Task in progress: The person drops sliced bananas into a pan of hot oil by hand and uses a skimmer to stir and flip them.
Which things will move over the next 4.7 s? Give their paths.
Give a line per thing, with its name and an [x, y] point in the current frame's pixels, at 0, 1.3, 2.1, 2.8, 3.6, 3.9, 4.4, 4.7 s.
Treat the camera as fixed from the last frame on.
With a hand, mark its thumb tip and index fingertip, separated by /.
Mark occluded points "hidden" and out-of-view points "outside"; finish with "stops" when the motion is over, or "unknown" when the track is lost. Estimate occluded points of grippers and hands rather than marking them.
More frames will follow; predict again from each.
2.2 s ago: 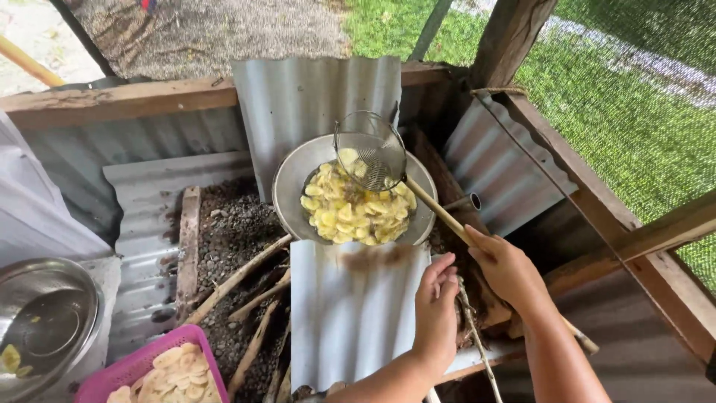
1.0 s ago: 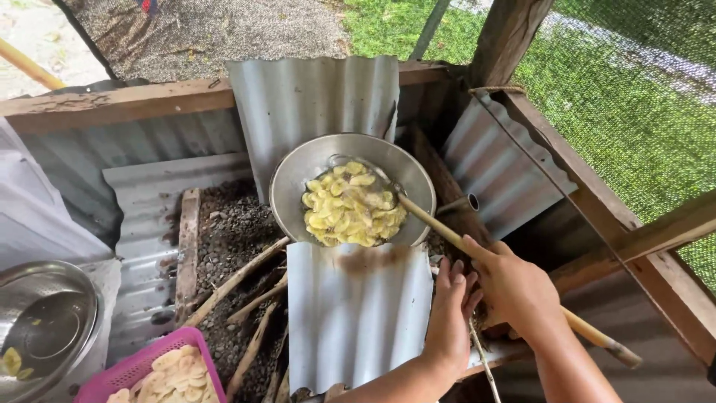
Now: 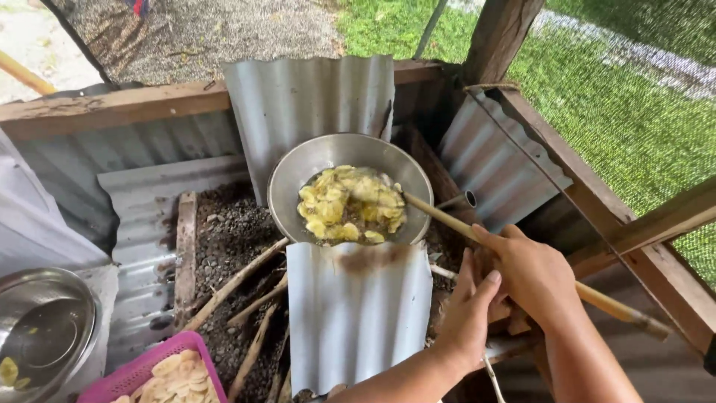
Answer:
wire skimmer with bamboo handle: [441, 216] [415, 221] [426, 188] [410, 210] [449, 204] [428, 209] [411, 203] [409, 204]
left hand: [496, 273]/[473, 246] [465, 267]/[450, 246] [463, 256]/[447, 239] [454, 262]/[458, 241] [484, 278]/[484, 255] [465, 271]/[461, 245] [445, 261]/[436, 237] [449, 260]/[442, 237]
right hand: [498, 265]/[476, 223] [462, 265]/[444, 228] [461, 223]/[450, 203] [453, 252]/[438, 221] [489, 246]/[475, 216] [465, 230]/[467, 230] [449, 234]/[437, 214] [445, 247]/[433, 217]

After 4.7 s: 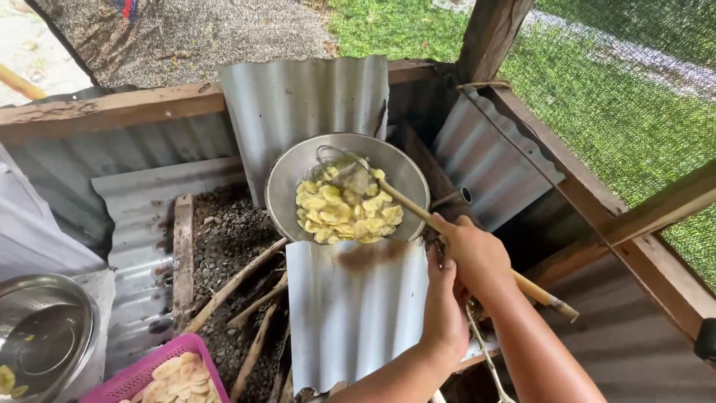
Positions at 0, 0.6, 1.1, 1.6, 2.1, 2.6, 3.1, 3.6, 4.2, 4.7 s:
wire skimmer with bamboo handle: [407, 203] [397, 220] [439, 216] [409, 209] [418, 220] [446, 232] [452, 194] [435, 194] [432, 223] [452, 202]
left hand: [449, 258]/[441, 235] [457, 265]/[446, 243] [472, 272]/[457, 251] [454, 261]/[435, 244] [474, 290]/[455, 267] [514, 284]/[505, 248] [506, 267]/[486, 237] [485, 258]/[465, 234] [463, 274]/[454, 253] [477, 269]/[465, 252]
right hand: [444, 244]/[431, 215] [448, 256]/[426, 224] [476, 253]/[463, 223] [448, 240]/[435, 215] [467, 266]/[449, 229] [514, 287]/[482, 239] [481, 234]/[475, 212] [464, 228]/[457, 209] [479, 265]/[463, 236] [486, 242]/[475, 217]

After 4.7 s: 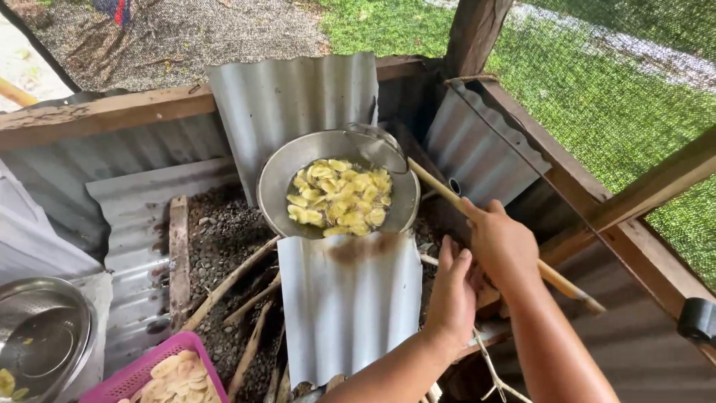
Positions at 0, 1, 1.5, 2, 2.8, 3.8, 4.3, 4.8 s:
wire skimmer with bamboo handle: [440, 188] [391, 216] [424, 214] [417, 199] [405, 208] [419, 184] [394, 208] [411, 217]
left hand: [464, 252]/[454, 237] [440, 246]/[431, 225] [462, 252]/[452, 237] [456, 238]/[440, 224] [449, 241]/[441, 221] [450, 240]/[434, 229] [447, 243]/[436, 220] [459, 254]/[451, 233]
right hand: [473, 226]/[463, 202] [436, 244]/[423, 220] [470, 268]/[452, 220] [456, 234]/[446, 206] [442, 239]/[432, 220] [450, 220]/[440, 196] [435, 239]/[423, 214] [464, 261]/[442, 226]

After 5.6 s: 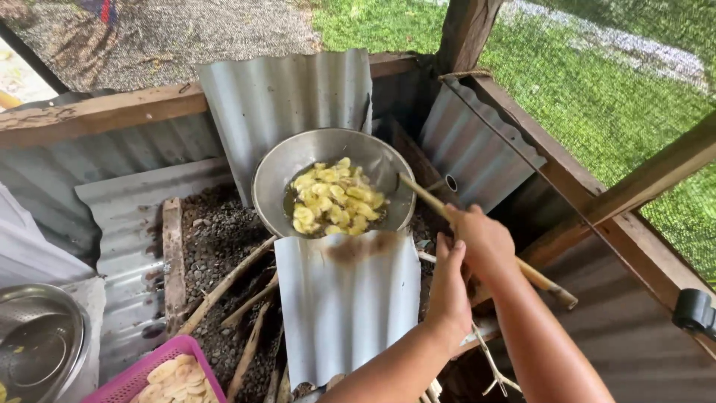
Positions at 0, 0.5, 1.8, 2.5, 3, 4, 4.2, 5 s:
wire skimmer with bamboo handle: [427, 198] [410, 196] [408, 203] [403, 220] [426, 221] [413, 205] [420, 187] [397, 225]
left hand: [459, 242]/[447, 229] [449, 241]/[438, 227] [441, 239]/[423, 228] [439, 243]/[429, 224] [479, 262]/[467, 233] [452, 241]/[437, 229] [449, 233]/[436, 220] [444, 256]/[423, 237]
right hand: [454, 227]/[448, 204] [439, 221]/[437, 208] [446, 228]/[435, 207] [454, 249]/[434, 226] [481, 254]/[458, 228] [453, 235]/[443, 210] [444, 224]/[438, 197] [450, 259]/[429, 229]

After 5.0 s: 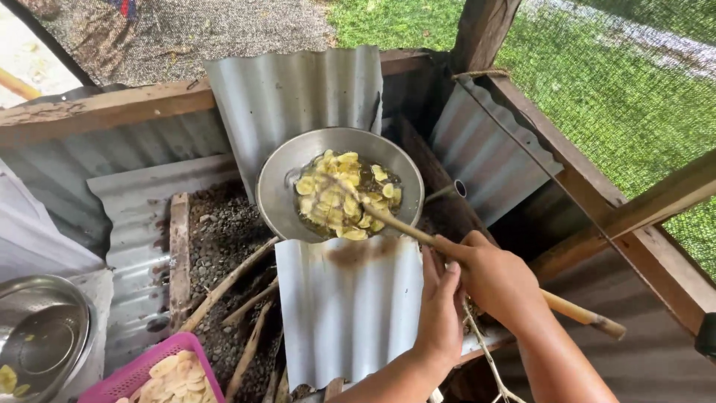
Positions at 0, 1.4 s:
wire skimmer with bamboo handle: [403, 227] [405, 187]
left hand: [451, 263]/[429, 241] [440, 244]/[419, 228]
right hand: [456, 266]/[435, 233] [439, 224]/[430, 199]

